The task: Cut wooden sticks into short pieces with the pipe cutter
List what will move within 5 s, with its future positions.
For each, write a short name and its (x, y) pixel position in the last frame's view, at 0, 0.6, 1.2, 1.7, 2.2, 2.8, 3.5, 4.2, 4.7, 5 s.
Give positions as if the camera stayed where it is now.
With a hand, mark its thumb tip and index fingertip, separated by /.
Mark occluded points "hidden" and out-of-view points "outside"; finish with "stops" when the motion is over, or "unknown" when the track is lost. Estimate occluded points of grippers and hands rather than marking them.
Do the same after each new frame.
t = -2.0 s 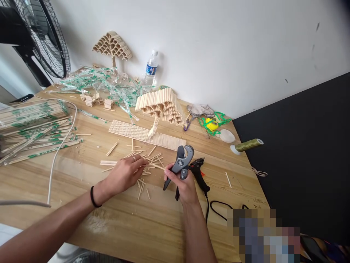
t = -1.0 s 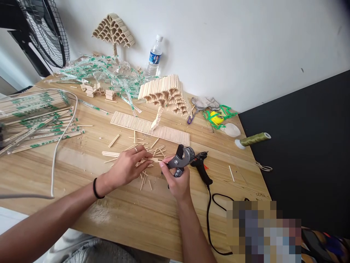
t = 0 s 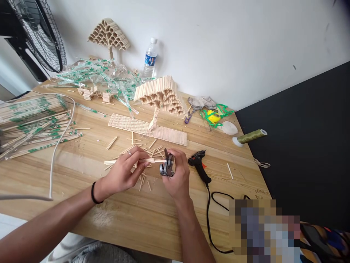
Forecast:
gray pipe cutter: (168, 166) (159, 168) (156, 163) (161, 162) (147, 167) (143, 169) (147, 167) (144, 167) (147, 163) (149, 164)
thin wooden stick: (155, 161) (156, 164) (156, 161) (139, 152) (147, 159) (137, 170) hidden hidden hidden hidden
left hand: (146, 162)/(149, 163) (146, 165)/(152, 164) (144, 163)/(146, 167) (140, 153)/(143, 153) (147, 156)/(152, 156) (146, 157)/(145, 163) (143, 150)/(140, 155) (150, 163)/(151, 153) (149, 161)/(154, 156) (153, 163)/(155, 163)
right hand: (167, 167)/(165, 152) (158, 165)/(158, 154) (159, 167)/(158, 166) (160, 166)/(164, 170) (148, 174)/(148, 174) (143, 175)/(144, 174) (147, 172)/(148, 166) (144, 170)/(144, 161) (146, 169)/(149, 153) (148, 169)/(149, 155)

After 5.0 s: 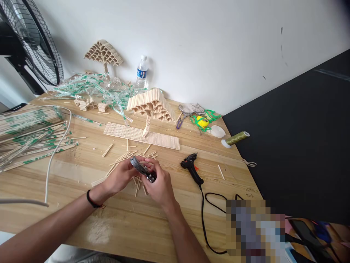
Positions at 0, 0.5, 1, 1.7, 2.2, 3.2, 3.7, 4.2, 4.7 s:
gray pipe cutter: (144, 169) (149, 169) (149, 170) (144, 171) (165, 160) (161, 159) (171, 165) (168, 167) (169, 164)
thin wooden stick: hidden hidden hidden hidden hidden (156, 158) (154, 164) (152, 172) (150, 174)
left hand: (147, 168)/(150, 168) (145, 163)/(146, 166) (144, 166)/(143, 169) (145, 168)/(149, 167) (141, 163)/(141, 163) (138, 160)/(137, 160) (140, 159)/(139, 164) (145, 168)/(143, 173) (148, 175)/(146, 181)
right hand: (143, 175)/(144, 161) (146, 172)/(146, 166) (144, 172)/(145, 176) (145, 174)/(144, 173) (159, 166)/(160, 171) (160, 166)/(161, 169) (158, 170)/(159, 174) (157, 175)/(163, 181) (157, 168)/(163, 178)

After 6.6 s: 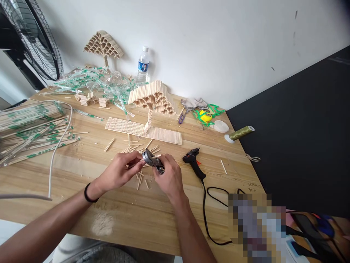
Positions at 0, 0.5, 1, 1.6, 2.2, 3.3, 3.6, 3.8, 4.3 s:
gray pipe cutter: (154, 161) (155, 161) (141, 168) (140, 170) (145, 165) (139, 168) (150, 166) (151, 167) (149, 171)
thin wooden stick: (148, 161) (139, 151) (137, 162) (131, 172) hidden hidden hidden hidden hidden
left hand: (144, 162)/(142, 167) (141, 152)/(137, 159) (146, 155)/(144, 163) (142, 155)/(139, 162) (143, 153)/(142, 152) (148, 162)/(146, 157) (148, 160)/(147, 151) (149, 160)/(148, 157) (149, 166)/(148, 158)
right hand: (157, 166)/(155, 164) (156, 167)/(157, 170) (145, 175)/(143, 173) (143, 176)/(144, 176) (140, 170)/(144, 160) (142, 168)/(144, 165) (150, 166)/(148, 158) (151, 167)/(148, 159) (149, 170)/(144, 163)

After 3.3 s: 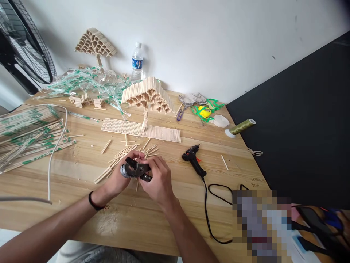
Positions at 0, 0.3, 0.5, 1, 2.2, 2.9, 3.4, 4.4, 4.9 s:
gray pipe cutter: (136, 169) (147, 167) (148, 168) (146, 172) (157, 169) (158, 168) (156, 170) (154, 169) (157, 168)
left hand: (145, 163)/(144, 157) (144, 161)/(144, 151) (145, 161)/(145, 157) (146, 167)/(145, 158) (146, 166)/(142, 173) (146, 166)/(144, 169) (147, 164)/(142, 170) (148, 168)/(144, 172) (146, 165)/(141, 166)
right hand: (140, 169)/(141, 166) (147, 167)/(145, 159) (148, 168)/(145, 160) (147, 171)/(141, 164) (139, 174)/(144, 163) (142, 172)/(145, 164) (145, 172)/(143, 165) (144, 171)/(144, 165) (146, 169)/(146, 160)

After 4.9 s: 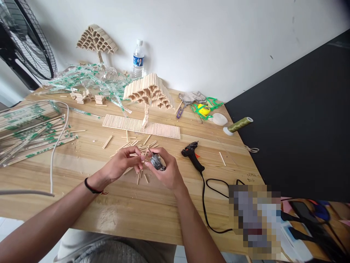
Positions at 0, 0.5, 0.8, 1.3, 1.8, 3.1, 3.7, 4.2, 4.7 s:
gray pipe cutter: (157, 162) (168, 158) (164, 160) (172, 151) (172, 151) (161, 165) (155, 170) (154, 170) (166, 163)
short wooden stick piece: (143, 159) (144, 160) (146, 159) (152, 160) (151, 160) (153, 168) (153, 170) (151, 171) hidden
left hand: (147, 159)/(142, 161) (149, 160)/(145, 161) (149, 164)/(147, 163) (151, 169)/(152, 159) (149, 164)/(150, 161) (148, 172)/(151, 173) (149, 176)/(151, 179) (150, 178)/(150, 185) (148, 168)/(152, 171)
right hand: (147, 163)/(147, 154) (155, 156)/(154, 155) (150, 160)/(150, 160) (154, 155)/(153, 157) (153, 155)/(152, 157) (161, 165)/(155, 158) (156, 168)/(153, 162) (156, 167)/(154, 165) (159, 162)/(157, 161)

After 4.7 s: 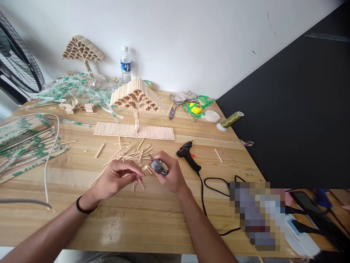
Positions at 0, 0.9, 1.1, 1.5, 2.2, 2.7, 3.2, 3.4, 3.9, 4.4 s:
gray pipe cutter: (159, 167) (163, 158) (153, 162) (153, 159) (147, 171) (157, 158) (154, 166) (146, 172) (156, 159) (160, 155)
left hand: (140, 175)/(144, 178) (141, 171)/(140, 170) (140, 172)/(137, 172) (137, 172)/(136, 175) (141, 170)/(140, 174) (143, 183)/(144, 186) (144, 174)/(147, 179) (141, 171)/(144, 175) (139, 168)/(139, 167) (140, 167)/(144, 164)
right hand: (152, 167)/(150, 166) (161, 162)/(162, 164) (160, 167)/(158, 166) (159, 165)/(157, 162) (151, 176)/(150, 177) (163, 165)/(162, 164) (153, 170)/(155, 173) (152, 177)/(151, 178) (163, 166)/(162, 165) (163, 161)/(162, 162)

